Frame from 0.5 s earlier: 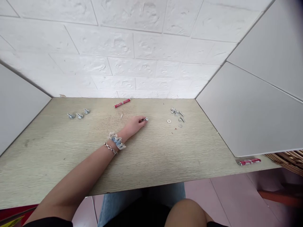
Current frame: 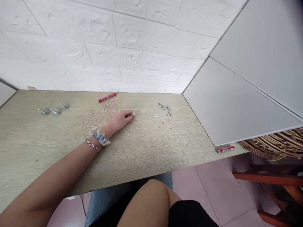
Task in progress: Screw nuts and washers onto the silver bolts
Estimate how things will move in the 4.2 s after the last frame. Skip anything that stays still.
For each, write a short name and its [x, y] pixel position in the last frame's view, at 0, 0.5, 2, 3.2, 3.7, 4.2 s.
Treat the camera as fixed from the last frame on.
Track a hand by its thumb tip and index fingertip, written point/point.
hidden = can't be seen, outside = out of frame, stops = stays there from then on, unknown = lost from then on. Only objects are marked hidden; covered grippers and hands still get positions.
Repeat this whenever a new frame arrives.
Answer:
silver bolt with nut and washer: [132, 114] [133, 113] [133, 110] [131, 108] stops
left hand: [134, 116]/[134, 118] [135, 115]/[134, 120] [136, 113]/[136, 110] [133, 110]/[133, 109] stops

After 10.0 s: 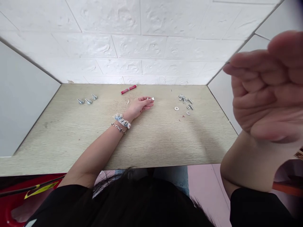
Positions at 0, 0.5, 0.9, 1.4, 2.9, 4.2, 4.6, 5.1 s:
silver bolt with nut and washer: [151, 99] [152, 99] [151, 98] [152, 99] [157, 103] stops
left hand: [153, 100]/[152, 99] [152, 100]/[152, 99] [152, 100]/[152, 99] [154, 100]/[153, 100] [159, 104]/[159, 102] [159, 104]/[159, 102] [156, 103]/[156, 101] [155, 103]/[156, 102]

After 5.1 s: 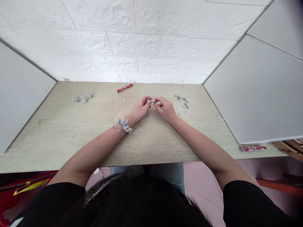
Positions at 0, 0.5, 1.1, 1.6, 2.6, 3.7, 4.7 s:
right hand: [154, 104]/[152, 101] [158, 101]/[157, 109] [155, 104]/[154, 101] [154, 105]/[154, 101] [155, 104]/[159, 110] [157, 104]/[156, 102] [156, 103]/[154, 103]

